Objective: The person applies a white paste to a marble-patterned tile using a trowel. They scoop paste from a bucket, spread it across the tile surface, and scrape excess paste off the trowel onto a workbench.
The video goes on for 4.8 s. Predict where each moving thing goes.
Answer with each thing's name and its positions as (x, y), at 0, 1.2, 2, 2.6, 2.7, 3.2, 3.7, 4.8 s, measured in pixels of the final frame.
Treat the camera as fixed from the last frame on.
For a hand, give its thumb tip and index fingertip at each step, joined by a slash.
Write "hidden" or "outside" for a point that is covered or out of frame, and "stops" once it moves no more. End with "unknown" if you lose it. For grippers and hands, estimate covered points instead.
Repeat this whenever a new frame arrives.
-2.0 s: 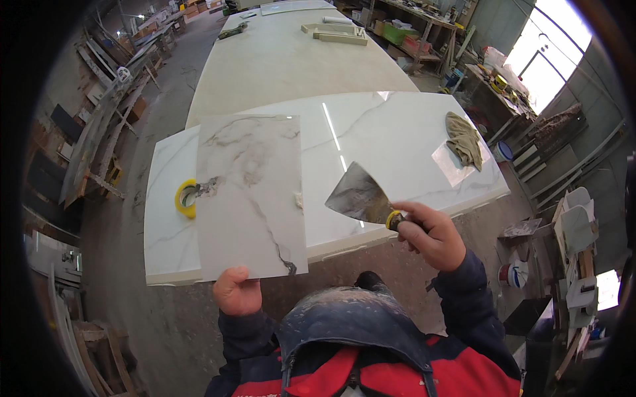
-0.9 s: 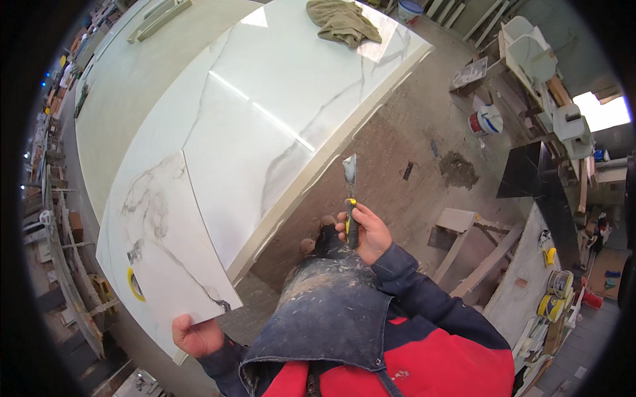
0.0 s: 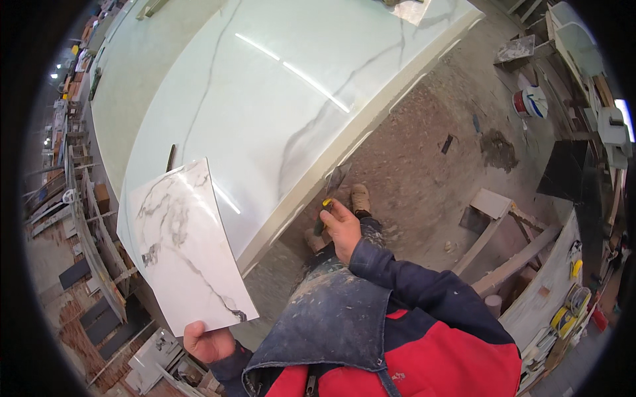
marble-patterned tile: (186, 246) (180, 263) (348, 137) outside outside outside outside outside
left hand: (198, 327)/(184, 290) (183, 316)/(181, 282) (286, 241)/(308, 182) outside outside outside outside outside
right hand: (322, 213)/(322, 199) outside unknown

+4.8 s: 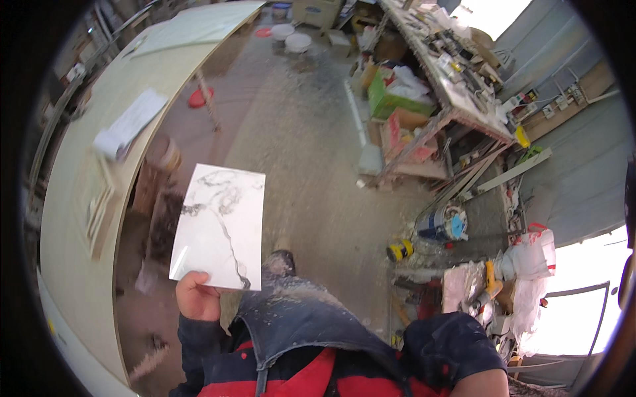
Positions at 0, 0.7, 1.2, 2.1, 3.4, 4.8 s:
marble-patterned tile: (221, 224) (296, 56) (305, 29) (298, 9) (294, 40) (298, 30)
trowel with black and yellow handle: hidden (380, 64) (346, 38) (321, 5) (269, 48) (290, 25)
left hand: (202, 274)/(209, 245) (278, 56)/(277, 57) (298, 29)/(298, 33) (304, 8)/(301, 12) (304, 28)/(302, 34) (311, 29)/(303, 34)
right hand: outside (368, 62)/(365, 66) (339, 39)/(337, 42) (325, 5)/(324, 8) (272, 44)/(270, 47) (293, 22)/(288, 23)

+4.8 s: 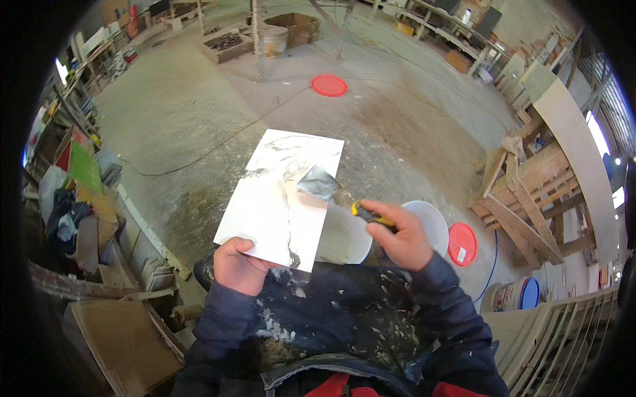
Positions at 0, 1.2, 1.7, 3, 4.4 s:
marble-patterned tile: (281, 196) (235, 209) (241, 216) (254, 206) (235, 208)
trowel with black and yellow handle: (344, 199) (348, 238) (350, 230) (380, 202) (347, 239)
left hand: (246, 242)/(261, 211) (215, 258)/(216, 230) (218, 261)/(222, 243) (241, 242)/(253, 222) (220, 251)/(231, 226)
right hand: (372, 232)/(367, 206) (361, 240)/(366, 242) (354, 232)/(357, 231) (405, 218)/(399, 214) (356, 240)/(362, 241)

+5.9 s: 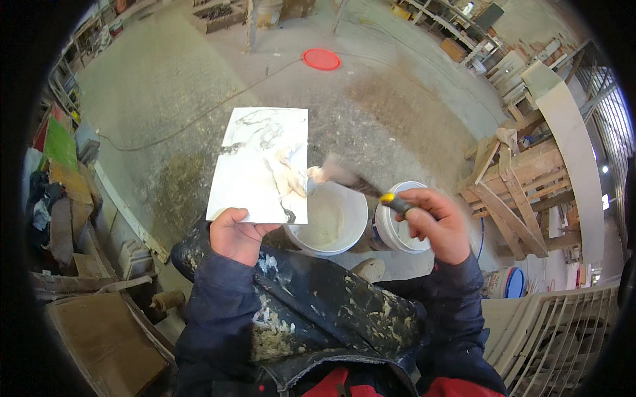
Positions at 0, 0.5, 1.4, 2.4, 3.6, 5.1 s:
marble-patterned tile: (260, 164) (268, 161) (330, 209) stops
trowel with black and yellow handle: (370, 190) (331, 235) (418, 245) (358, 246) (350, 238) (353, 253)
left hand: (244, 211)/(257, 182) (243, 222)/(254, 182) (314, 243)/(319, 222) (320, 252)/(324, 256) (317, 247)/(325, 252) (317, 247)/(326, 252)
right hand: (408, 213)/(399, 196) (348, 269)/(349, 246) (422, 267)/(419, 255) (363, 254)/(360, 248) (368, 247)/(361, 240) (367, 262)/(360, 254)

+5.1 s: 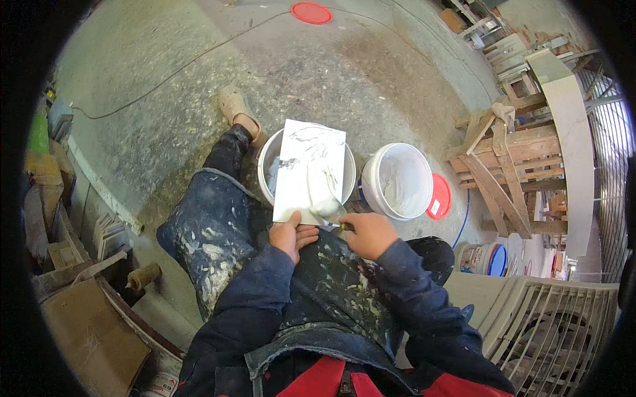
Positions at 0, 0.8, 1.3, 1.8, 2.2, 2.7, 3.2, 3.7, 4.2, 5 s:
trowel with black and yellow handle: (335, 220) (344, 228) (349, 237) (335, 199) (336, 181) (342, 213) (330, 175) (327, 210) (344, 222) (331, 210)
right hand: (350, 231)/(343, 222) (351, 240)/(341, 236) (356, 237)/(346, 239) (347, 214)/(346, 200) (352, 196)/(346, 187) (357, 214)/(348, 206) (343, 195)/(339, 184) (340, 220)/(336, 209) (355, 234)/(349, 225) (340, 211)/(333, 211)

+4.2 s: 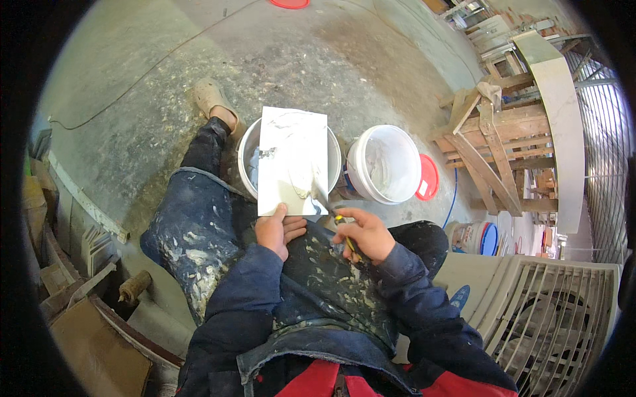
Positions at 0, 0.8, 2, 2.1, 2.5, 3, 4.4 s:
marble-patterned tile: (293, 161) (293, 162) (268, 148) (265, 149) (254, 150) (259, 165) (202, 166)
trowel with black and yellow handle: (332, 211) (317, 199) (329, 198) (332, 205) (338, 226) (330, 213) (321, 260)
left hand: (282, 203)/(292, 208) (282, 207)/(292, 212) (203, 189)/(228, 157) (196, 194)/(222, 158) (184, 207)/(212, 163) (178, 229)/(209, 181) (185, 278)/(168, 219)
right hand: (343, 224)/(337, 214) (327, 200)/(319, 200) (346, 226)/(339, 201) (349, 234)/(342, 210) (353, 257)/(350, 234) (360, 240)/(340, 236) (352, 285)/(343, 263)

